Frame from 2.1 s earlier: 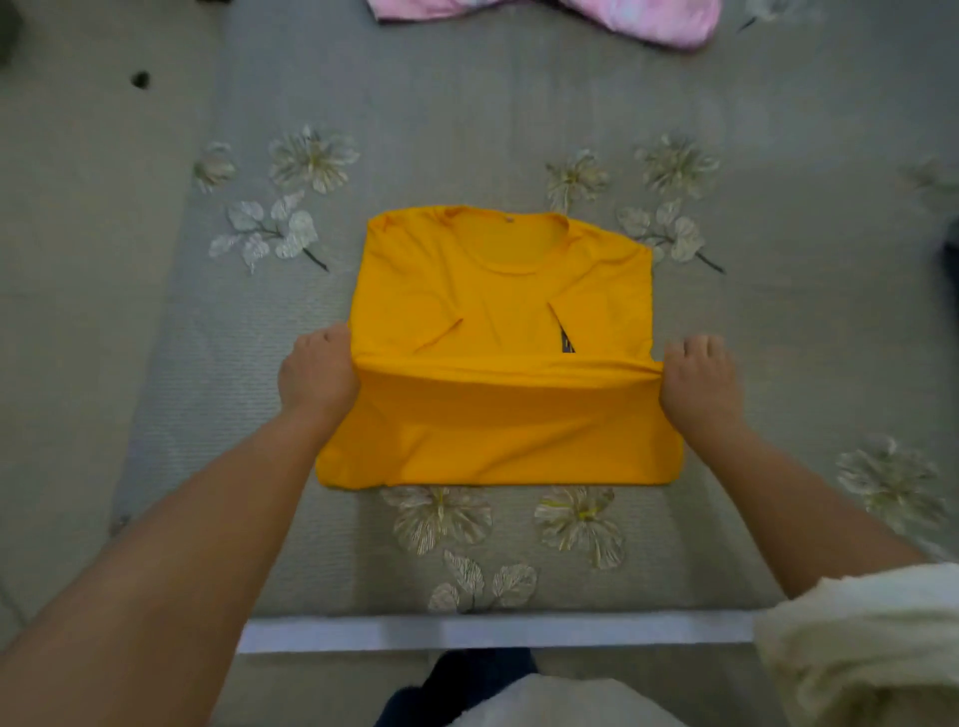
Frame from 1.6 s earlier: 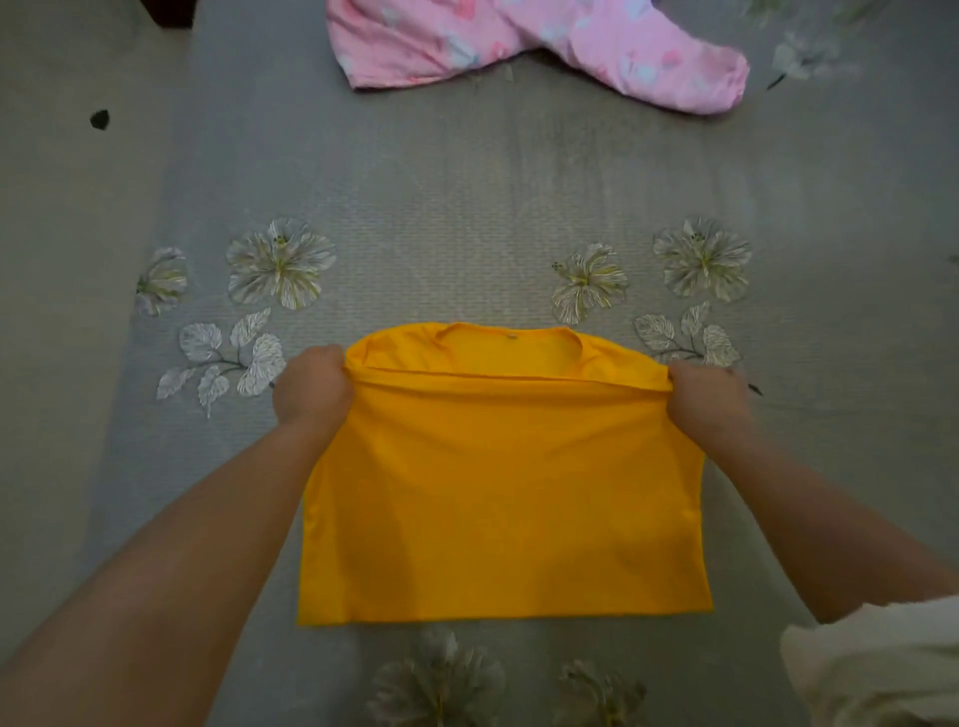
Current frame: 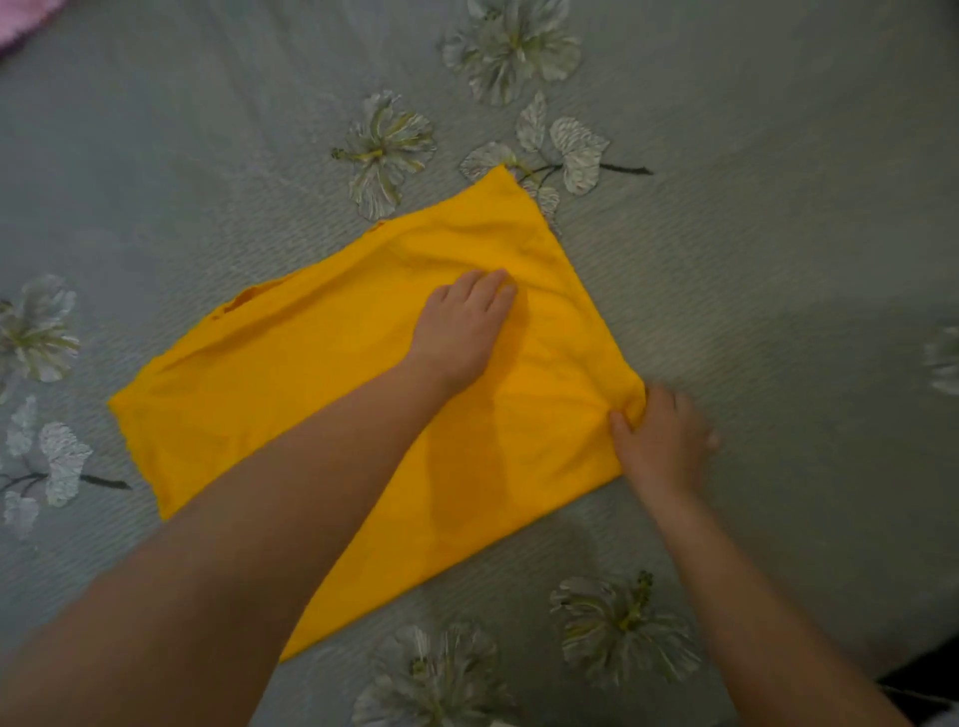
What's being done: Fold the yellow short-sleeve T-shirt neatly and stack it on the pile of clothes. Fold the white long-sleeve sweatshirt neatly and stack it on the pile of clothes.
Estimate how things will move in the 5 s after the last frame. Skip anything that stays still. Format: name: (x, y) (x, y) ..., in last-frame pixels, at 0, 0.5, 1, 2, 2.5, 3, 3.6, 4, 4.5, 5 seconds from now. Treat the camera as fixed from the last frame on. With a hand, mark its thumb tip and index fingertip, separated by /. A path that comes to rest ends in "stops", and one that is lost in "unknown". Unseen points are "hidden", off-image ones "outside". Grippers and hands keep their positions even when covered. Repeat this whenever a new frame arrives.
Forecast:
yellow short-sleeve T-shirt: (405, 412) (501, 387) (597, 370) (474, 499) (477, 473) (612, 547) hidden hidden outside outside
left hand: (488, 311)/(510, 264) (515, 229)/(527, 217) (550, 177)/(540, 176) (336, 525)/(339, 495) (351, 487)/(370, 443) (426, 506)/(437, 456) outside unknown
right hand: (618, 411)/(646, 401) (645, 387)/(646, 382) (754, 310)/(747, 294) (496, 635)/(514, 616) (503, 590)/(501, 540) (721, 614)/(685, 531) outside unknown

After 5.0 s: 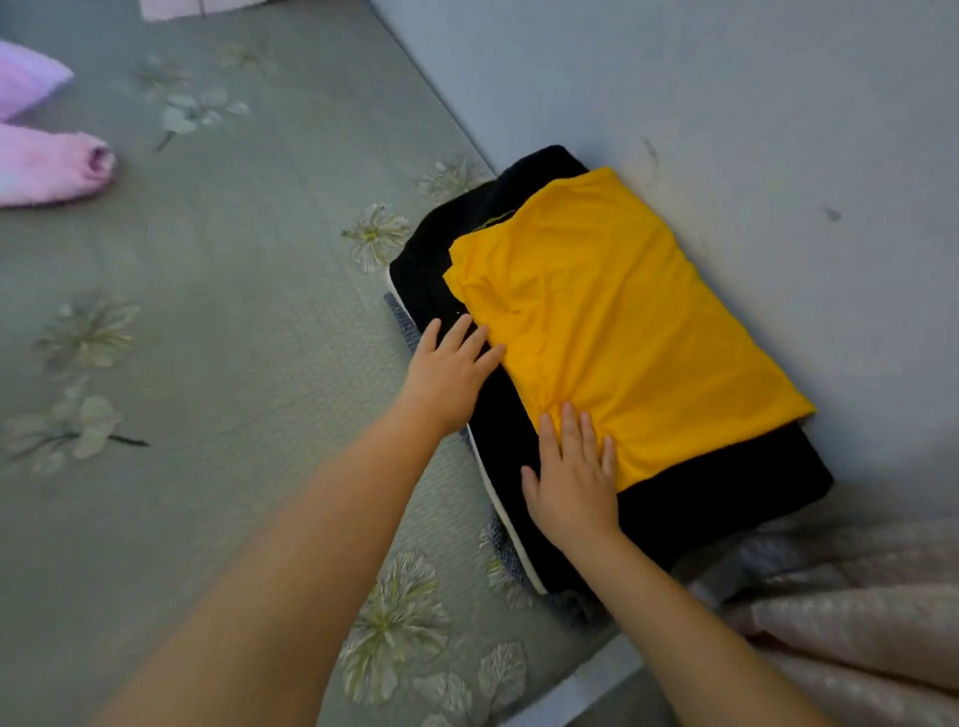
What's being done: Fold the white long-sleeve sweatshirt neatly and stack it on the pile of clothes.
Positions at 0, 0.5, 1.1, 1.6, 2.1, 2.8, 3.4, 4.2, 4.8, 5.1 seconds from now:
left hand: (482, 380)/(507, 329) outside unknown
right hand: (525, 458)/(545, 401) outside unknown

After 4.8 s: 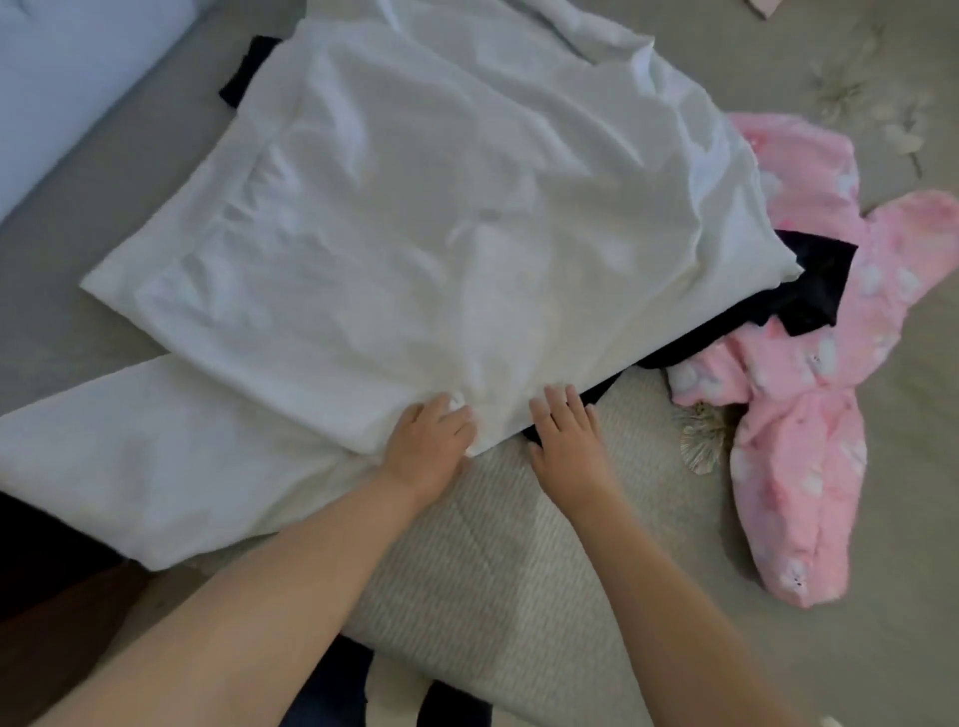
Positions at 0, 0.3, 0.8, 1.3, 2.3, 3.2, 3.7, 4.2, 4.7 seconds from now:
white long-sleeve sweatshirt: (442, 240) (439, 264) (384, 346) (383, 317) (430, 296) hidden hidden outside (731, 494)
left hand: (463, 467)/(462, 447) (434, 396)/(433, 399) (194, 475)/(159, 517) (273, 355)/(260, 334) (435, 284)/(414, 282) unknown
right hand: (531, 431)/(533, 385) (558, 406)/(549, 382) (442, 525)/(468, 545) (544, 354)/(541, 331) (738, 410)/(736, 452) unknown

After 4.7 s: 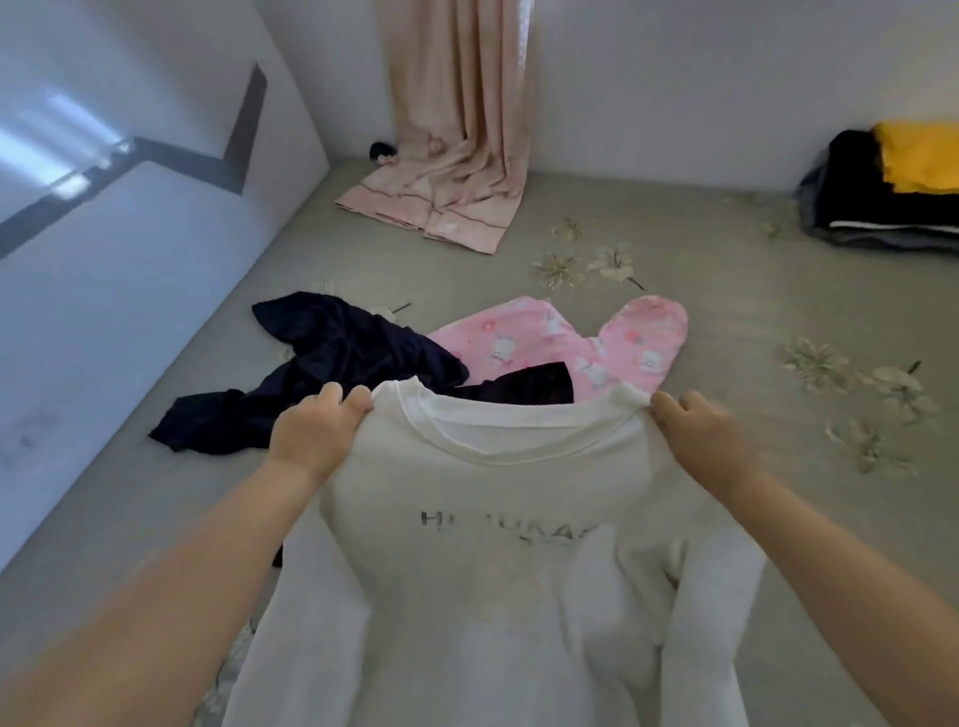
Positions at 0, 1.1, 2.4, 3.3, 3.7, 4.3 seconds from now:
white long-sleeve sweatshirt: (502, 577) (489, 543) (394, 608) (489, 553) (449, 511) (452, 482)
left hand: (362, 407)/(351, 404) (377, 525)/(364, 484) (205, 720)/(237, 690) (407, 455)/(430, 445) (318, 381)/(316, 387) (357, 404)/(359, 397)
right hand: (664, 397)/(670, 422) (481, 466)/(485, 439) outside (505, 576)/(505, 571) (539, 461)/(534, 451) (566, 434)/(555, 432)

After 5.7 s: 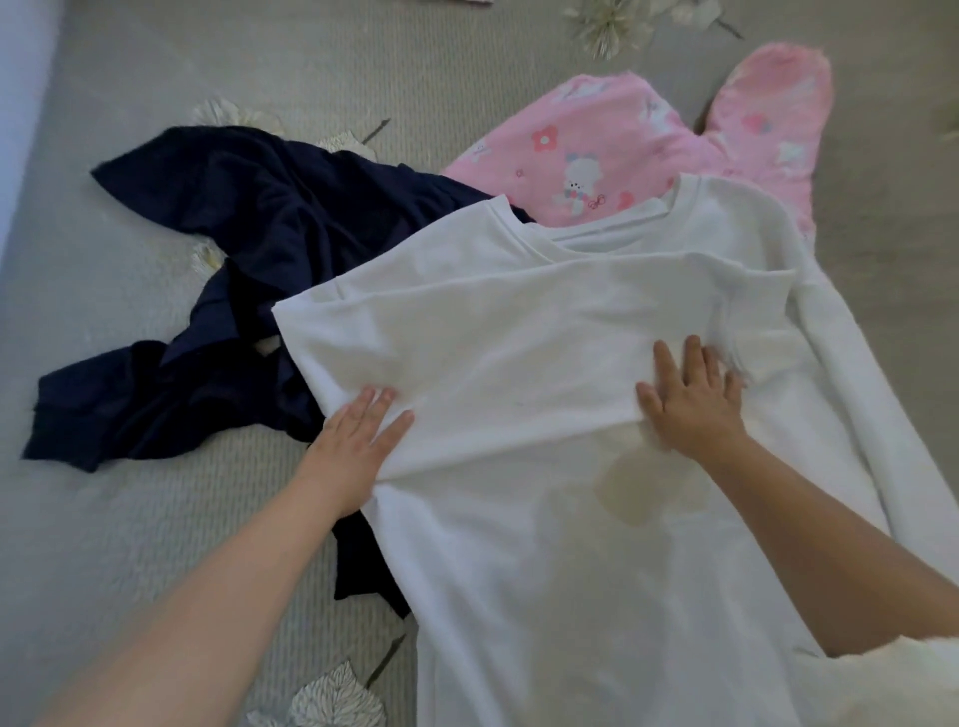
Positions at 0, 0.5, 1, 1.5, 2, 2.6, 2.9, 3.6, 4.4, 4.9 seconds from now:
white long-sleeve sweatshirt: (599, 465) (592, 474) (623, 484) (741, 565) (641, 532) (602, 499) (631, 503) (599, 437) (632, 391) (644, 384)
left hand: (359, 455)/(406, 395) (576, 506)/(569, 442) (745, 622)/(651, 583) (694, 625)/(653, 554) (522, 657)/(481, 599) (564, 496)/(575, 516) (410, 404)/(415, 433) (514, 393)/(483, 349) (611, 288)/(598, 293) (615, 262)/(592, 283)
right hand: (642, 382)/(661, 339) (868, 636)/(875, 594) outside outside (726, 437)/(706, 386) (804, 381)/(787, 368) (774, 295)/(752, 292) (786, 290)/(766, 291) (869, 257)/(823, 256) (879, 234)/(854, 248)

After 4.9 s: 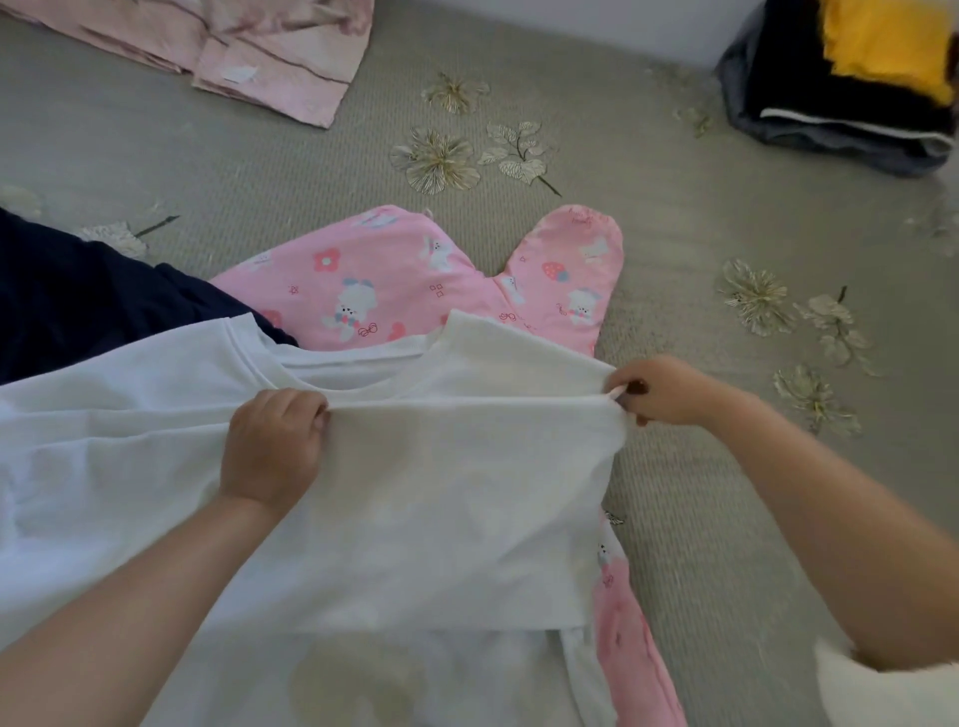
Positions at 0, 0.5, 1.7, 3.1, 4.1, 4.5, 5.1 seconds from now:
white long-sleeve sweatshirt: (345, 555) (352, 529) (305, 693) outside outside outside outside
left hand: (319, 408)/(312, 425) (321, 417)/(321, 422) outside outside outside outside (142, 624)/(156, 559)
right hand: (622, 397)/(604, 408) (623, 403)/(614, 397) outside/(535, 704) outside outside (610, 641)/(591, 611) (479, 610)/(498, 558)

